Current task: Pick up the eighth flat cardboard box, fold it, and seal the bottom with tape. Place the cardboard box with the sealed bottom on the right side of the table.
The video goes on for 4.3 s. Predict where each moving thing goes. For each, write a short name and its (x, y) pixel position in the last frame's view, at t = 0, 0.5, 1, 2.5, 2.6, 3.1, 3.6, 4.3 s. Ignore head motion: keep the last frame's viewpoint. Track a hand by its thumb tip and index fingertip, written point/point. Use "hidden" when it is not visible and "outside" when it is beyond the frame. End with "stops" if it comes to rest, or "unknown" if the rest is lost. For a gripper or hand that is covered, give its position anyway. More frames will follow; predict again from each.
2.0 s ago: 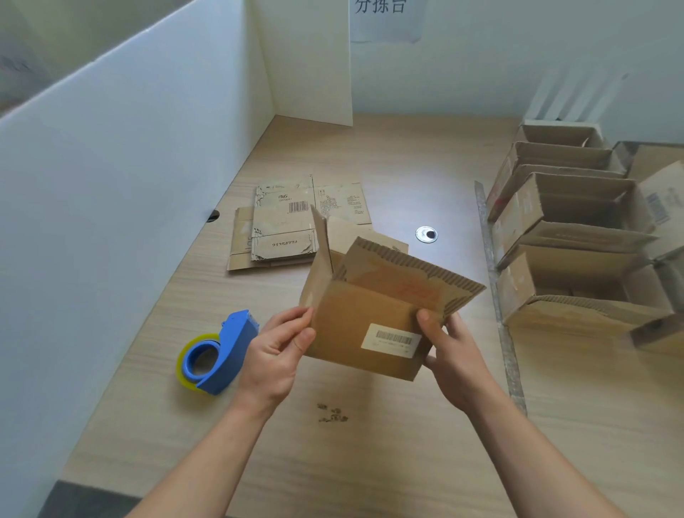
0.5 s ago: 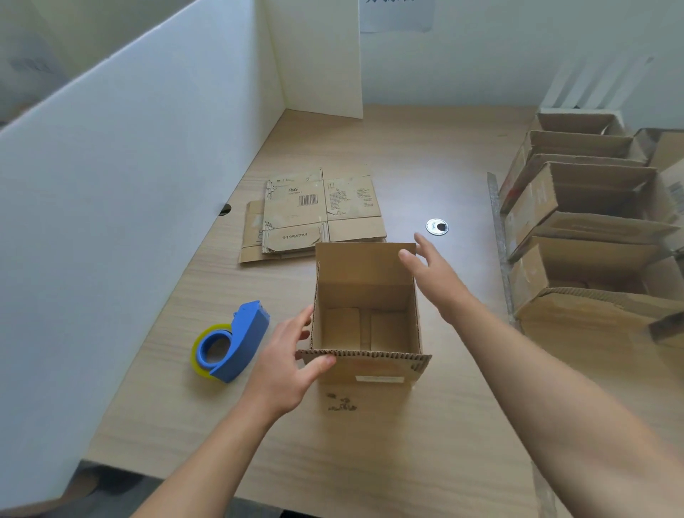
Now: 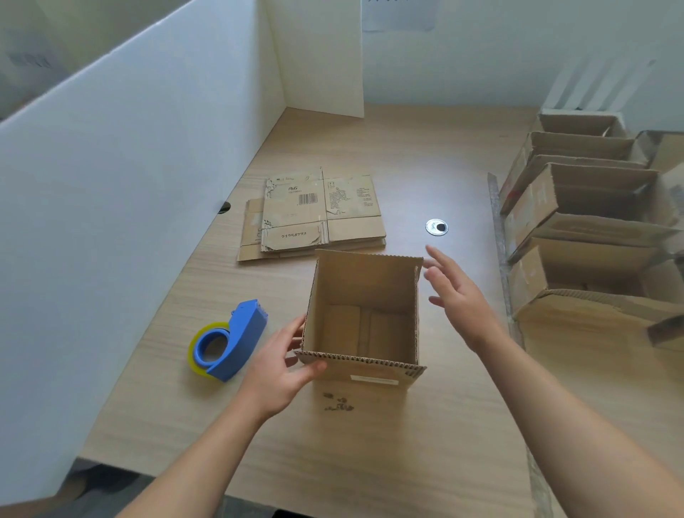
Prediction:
brown cardboard box with white barcode label: (363, 320) (362, 317) (403, 310) outside outside outside outside outside
left hand: (326, 362)/(311, 313) (329, 363)/(325, 347) (370, 341)/(367, 321) outside outside outside outside/(673, 410) (315, 489)/(300, 445)
right hand: (430, 269)/(423, 248) (394, 378)/(406, 334) (436, 371)/(477, 335) outside outside outside outside (403, 454)/(412, 417)

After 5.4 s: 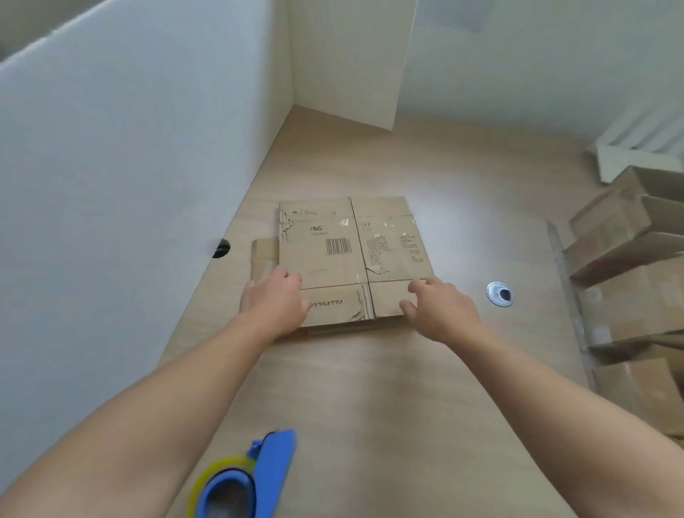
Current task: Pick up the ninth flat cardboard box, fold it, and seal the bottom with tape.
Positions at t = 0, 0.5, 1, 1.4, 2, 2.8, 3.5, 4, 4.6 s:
P&G printed cardboard box: (353, 260) (357, 263) (388, 307) (428, 431) (467, 486) outside outside outside outside
left hand: (304, 292)/(297, 276) (318, 283)/(300, 271) (369, 351)/(338, 308) outside/(374, 450) outside outside outside/(456, 430) outside/(467, 515) outside/(446, 481)
right hand: (406, 297)/(412, 290) (420, 262)/(442, 255) (475, 374)/(471, 330) outside/(572, 439) outside/(659, 467) outside outside outside outside/(517, 490)

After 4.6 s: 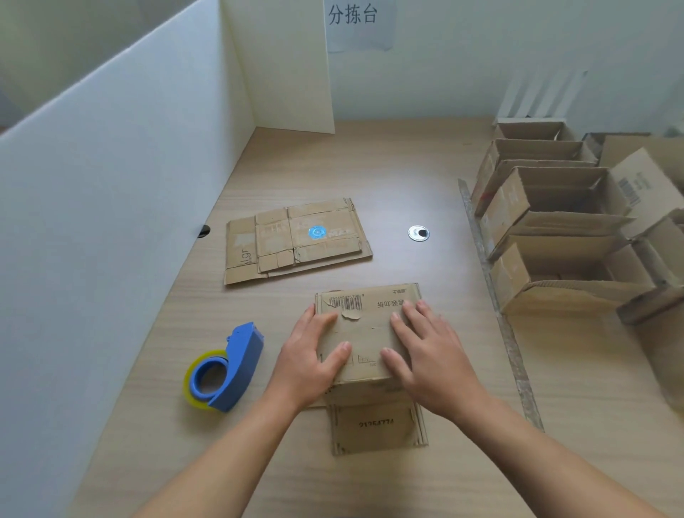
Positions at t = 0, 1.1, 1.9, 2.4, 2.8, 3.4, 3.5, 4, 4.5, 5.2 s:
P&G printed cardboard box: (371, 356) (356, 355) (378, 351) (383, 353) (390, 356) stops
blue tape dispenser with yellowish tape roll: (223, 368) (223, 363) (313, 315) (336, 319) (341, 322) (351, 334) (357, 332) (362, 332) stops
left hand: (348, 342)/(338, 309) (247, 369)/(227, 329) (305, 351)/(326, 306) (326, 353)/(351, 314) (331, 357)/(358, 323) (341, 362)/(371, 318) (349, 360)/(377, 313) (352, 364)/(380, 320) (353, 363)/(381, 312) (357, 362)/(384, 313)
right hand: (384, 350)/(394, 321) (353, 348)/(355, 308) (382, 324)/(379, 286) (388, 325)/(378, 300) (386, 323)/(383, 318) (392, 323)/(390, 329) (399, 320)/(398, 329) (458, 302)/(456, 310) (438, 313)/(442, 320) (420, 306)/(419, 316)

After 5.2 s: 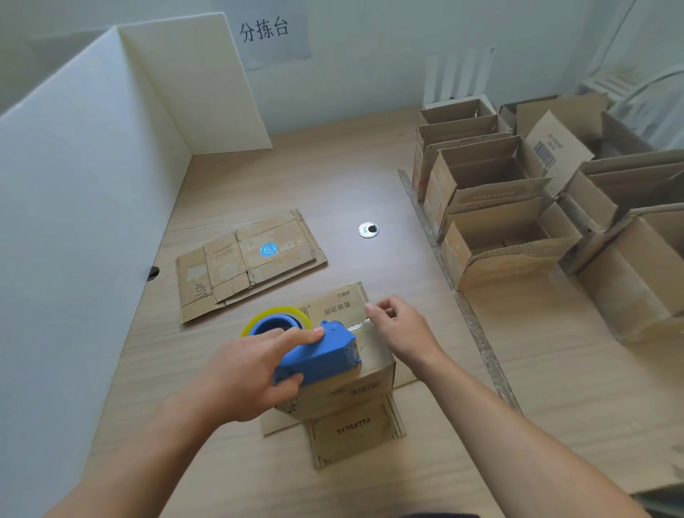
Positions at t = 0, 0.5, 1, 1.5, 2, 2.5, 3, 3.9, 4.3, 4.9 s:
P&G printed cardboard box: (337, 363) (334, 363) (330, 362) (311, 365) (307, 364) (285, 368) (282, 368) (295, 367) (297, 367) (303, 353)
blue tape dispenser with yellowish tape roll: (302, 346) (302, 343) (275, 347) (195, 360) (166, 387) (205, 391) (219, 405) (237, 407) (239, 425) (194, 388)
left hand: (302, 377)/(322, 322) (308, 355)/(323, 306) (284, 347)/(299, 312) (207, 351)/(234, 325) (176, 380)/(198, 362) (211, 381)/(227, 368) (225, 394)/(236, 378) (247, 382)/(250, 374) (255, 399)/(252, 390) (198, 400)/(200, 363)
right hand: (368, 304)/(370, 314) (360, 309)/(367, 305) (356, 311)/(357, 291) (358, 312)/(359, 296) (358, 313)/(360, 297) (309, 357)/(319, 336) (283, 367)/(309, 310) (284, 371)/(315, 317) (282, 371)/(307, 315) (309, 376)/(291, 328)

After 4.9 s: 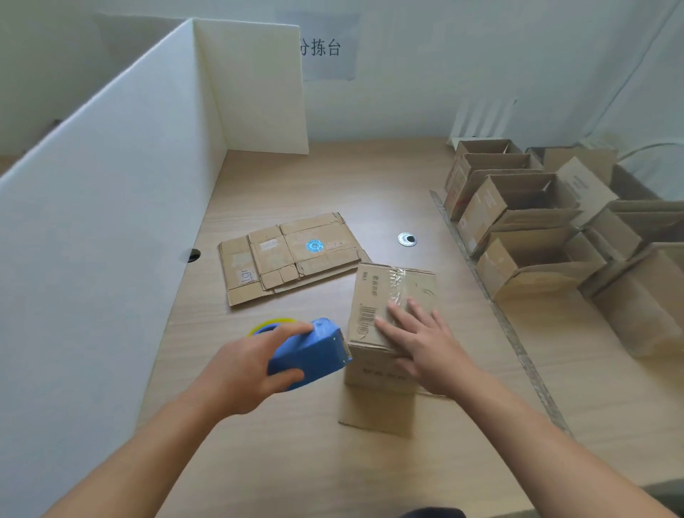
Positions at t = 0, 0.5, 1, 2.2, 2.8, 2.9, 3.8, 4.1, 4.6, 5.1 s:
P&G printed cardboard box: (391, 333) (394, 333) (397, 332) (396, 328) (394, 328) (393, 328) (388, 322) stops
blue tape dispenser with yellowish tape roll: (300, 354) (321, 342) (336, 356) (309, 332) (308, 333) (307, 333) (286, 341) (276, 339) (304, 332) (295, 337)
left hand: (300, 366)/(311, 330) (322, 383)/(341, 344) (327, 370)/(355, 322) (332, 328)/(339, 322) (330, 329)/(338, 322) (332, 330)/(338, 323) (303, 339)/(317, 319) (292, 333)/(304, 312) (320, 317)/(329, 291) (310, 324)/(308, 304)
right hand: (391, 357)/(375, 311) (372, 345)/(365, 315) (426, 339)/(434, 355) (441, 343)/(438, 360) (429, 361)/(441, 370) (426, 358)/(442, 367) (386, 340)/(380, 315) (387, 346)/(379, 316) (374, 347)/(374, 319) (354, 348)/(373, 321)

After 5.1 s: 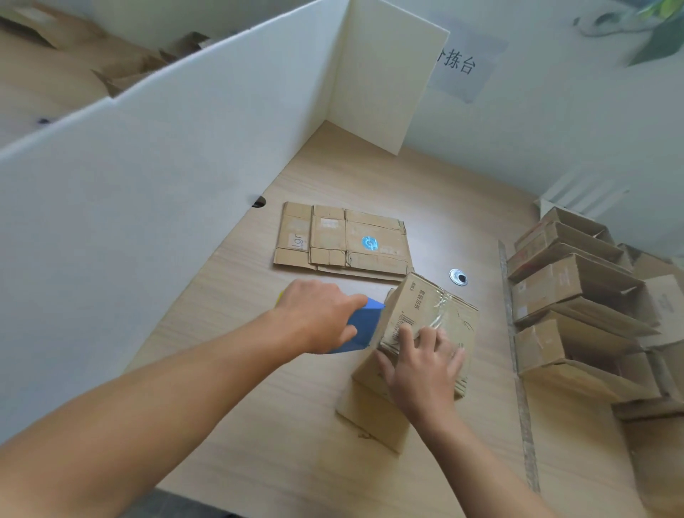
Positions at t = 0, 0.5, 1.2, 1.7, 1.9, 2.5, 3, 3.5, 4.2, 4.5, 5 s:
P&G printed cardboard box: (419, 347) (418, 349) (428, 350) (427, 353) (427, 355) (442, 357) (422, 342) (411, 333) (440, 338) stops
blue tape dispenser with yellowish tape roll: (333, 321) (326, 317) (310, 321) (327, 309) (325, 310) (325, 305) (330, 304) (334, 308) (366, 315) (376, 323) (394, 343)
left hand: (353, 316)/(357, 296) (347, 313)/(352, 288) (332, 306)/(338, 274) (346, 297)/(351, 264) (342, 296)/(348, 264) (341, 297)/(348, 263) (344, 297)/(351, 262) (343, 306)/(360, 270) (362, 335)/(382, 302) (372, 341)/(393, 309) (383, 350)/(422, 319)
right hand: (377, 357)/(405, 341) (376, 345)/(405, 307) (401, 348)/(405, 336) (399, 343)/(421, 305) (417, 383)/(413, 326) (392, 346)/(412, 307) (411, 365)/(401, 314) (417, 357)/(399, 316) (413, 341)/(418, 304) (410, 336)/(408, 339) (428, 348)/(435, 361)

